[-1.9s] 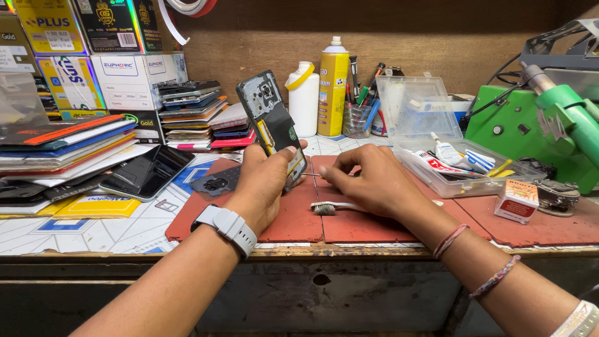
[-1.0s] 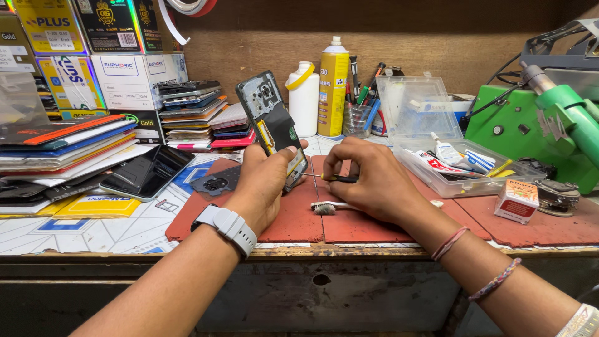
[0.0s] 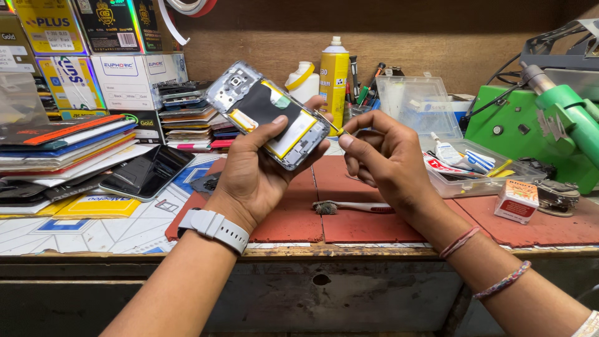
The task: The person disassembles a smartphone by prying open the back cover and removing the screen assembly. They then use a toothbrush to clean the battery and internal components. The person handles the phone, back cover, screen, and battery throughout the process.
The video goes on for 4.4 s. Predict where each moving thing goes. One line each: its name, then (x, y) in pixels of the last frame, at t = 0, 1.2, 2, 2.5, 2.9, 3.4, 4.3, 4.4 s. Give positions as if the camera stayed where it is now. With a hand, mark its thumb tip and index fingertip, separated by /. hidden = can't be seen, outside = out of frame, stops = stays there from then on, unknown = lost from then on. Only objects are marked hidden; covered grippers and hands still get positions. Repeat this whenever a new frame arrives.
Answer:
smartphone with back cover removed: (268, 114) (274, 116) (303, 145) (320, 142) (324, 110) (345, 138) (341, 145) (340, 145)
black and yellow screwdriver: (346, 135) (344, 136) (374, 170) (391, 189) stops
left hand: (282, 118)/(295, 99) (287, 120)/(303, 97) (314, 155)/(307, 134) (337, 156)/(337, 135) (330, 132)/(340, 133) (286, 98)/(307, 99) (292, 113)/(306, 118) (292, 113)/(308, 118)
right hand: (344, 141)/(345, 137) (347, 139)/(345, 141) (337, 150)/(334, 161) (343, 128)/(339, 131) (325, 111)/(317, 122) (341, 111)/(336, 91) (332, 123)/(326, 105) (333, 123)/(328, 106)

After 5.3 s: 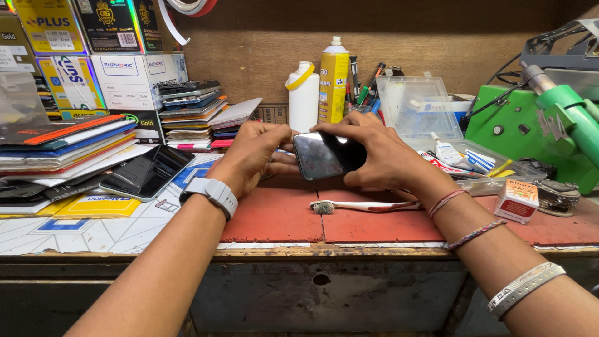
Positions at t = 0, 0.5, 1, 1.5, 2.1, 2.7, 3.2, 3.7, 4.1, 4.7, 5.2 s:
smartphone with back cover removed: (332, 154) (332, 158) (328, 152) (323, 143) (323, 145) (335, 138) (335, 136) (333, 137) (333, 137) (350, 126) (350, 127)
left hand: (293, 132)/(305, 140) (296, 136)/(306, 143) (289, 127)/(305, 131) (279, 125)/(299, 127) (279, 126)/(289, 132) (293, 105)/(303, 111) (291, 98)/(302, 108) (288, 97)/(295, 114) (290, 95)/(295, 117) (325, 144)/(333, 136) (328, 155)/(332, 143)
right hand: (351, 180)/(318, 128) (357, 184)/(318, 133) (326, 190)/(312, 130) (323, 164)/(325, 142) (325, 168)/(324, 146) (330, 133)/(327, 144) (329, 126)/(328, 142) (329, 116)/(315, 147) (332, 109)/(310, 143) (362, 100)/(351, 109) (357, 103)/(351, 110)

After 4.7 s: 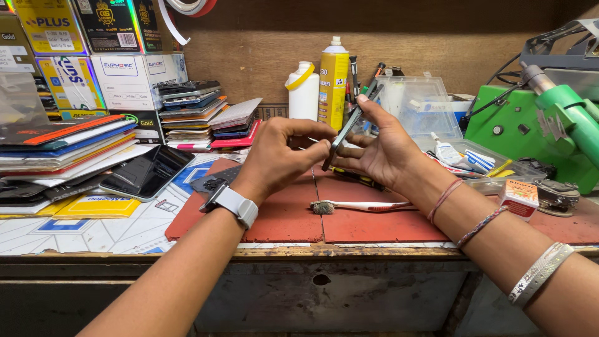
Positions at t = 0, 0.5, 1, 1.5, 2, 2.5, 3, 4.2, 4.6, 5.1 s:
smartphone with back cover removed: (351, 125) (351, 126) (352, 125) (353, 123) (354, 123) (355, 118) (352, 117) (365, 116) stops
left hand: (326, 143)/(334, 135) (329, 154)/(334, 142) (324, 157)/(330, 143) (324, 151)/(323, 150) (323, 138)/(330, 145) (333, 147)/(336, 140) (328, 145)/(329, 142) (349, 158)/(345, 132) (353, 164)/(350, 141) (353, 164)/(352, 146)
right hand: (363, 99)/(352, 108) (358, 103)/(351, 110) (355, 102)/(349, 113) (360, 98)/(348, 117) (359, 97)/(347, 112) (366, 92)/(352, 111) (361, 92)/(350, 110) (398, 93)/(340, 103) (390, 90)/(344, 97) (387, 83)/(337, 91)

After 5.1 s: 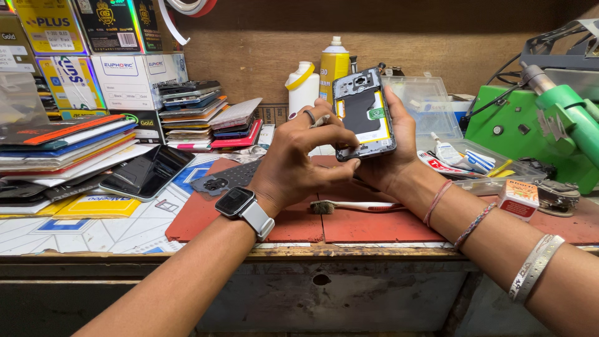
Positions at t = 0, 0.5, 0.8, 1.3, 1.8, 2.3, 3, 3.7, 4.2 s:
smartphone with back cover removed: (363, 114) (363, 111) (362, 111) (364, 113) (391, 112) (384, 115) (381, 116) (380, 118) (367, 117)
left hand: (354, 164)/(353, 145) (356, 169)/(352, 147) (357, 169)/(353, 147) (358, 167)/(352, 142) (244, 94)/(254, 95) (290, 190)/(288, 187) (254, 156)/(241, 158) (253, 168)/(240, 171) (320, 153)/(313, 139)
right hand: (389, 82)/(338, 90) (390, 77)/(325, 86) (390, 77)/(328, 80) (390, 74)/(335, 80) (427, 89)/(371, 91) (419, 89)/(367, 92) (415, 90)/(360, 99) (411, 90)/(356, 99) (399, 87)/(350, 99)

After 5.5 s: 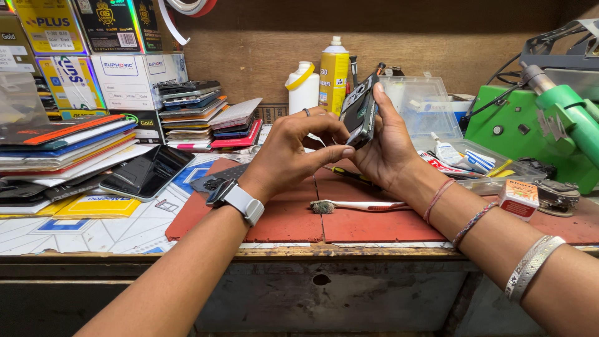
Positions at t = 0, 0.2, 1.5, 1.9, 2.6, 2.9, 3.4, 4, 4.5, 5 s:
smartphone with back cover removed: (359, 112) (359, 114) (360, 127) (359, 129) (359, 131) (359, 132) (360, 132) (361, 132) (360, 120) (363, 117)
left hand: (350, 154)/(347, 138) (351, 158)/(347, 140) (337, 150)/(338, 143) (340, 148)/(337, 139) (337, 158)/(338, 147) (339, 158)/(338, 149) (341, 157)/(331, 151) (338, 152)/(333, 147) (355, 154)/(352, 138) (326, 120)/(329, 120)
right hand: (382, 82)/(344, 102) (384, 85)/(343, 98) (379, 101)/(350, 116) (377, 107)/(352, 117) (378, 104)/(346, 120) (373, 107)/(346, 119) (375, 109)/(349, 121) (372, 108)/(348, 120) (385, 91)/(340, 108) (386, 91)/(339, 100)

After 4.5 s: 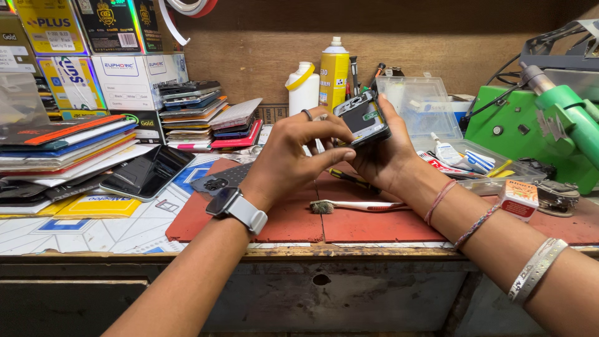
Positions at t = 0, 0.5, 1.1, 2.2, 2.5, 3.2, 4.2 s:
smartphone with back cover removed: (361, 120) (364, 117) (340, 123) (327, 124) (326, 122) (308, 126) (293, 141)
left hand: (356, 154)/(353, 138) (327, 120)/(330, 120) (323, 133)/(322, 132) (309, 115)/(312, 114) (311, 111)/(302, 104) (290, 104)/(284, 97) (289, 108)/(288, 108)
right hand: (386, 92)/(341, 108) (387, 92)/(340, 100) (369, 102)/(324, 110) (328, 133)/(312, 116) (329, 135)/(311, 125) (336, 116)/(296, 133) (324, 148)/(318, 147)

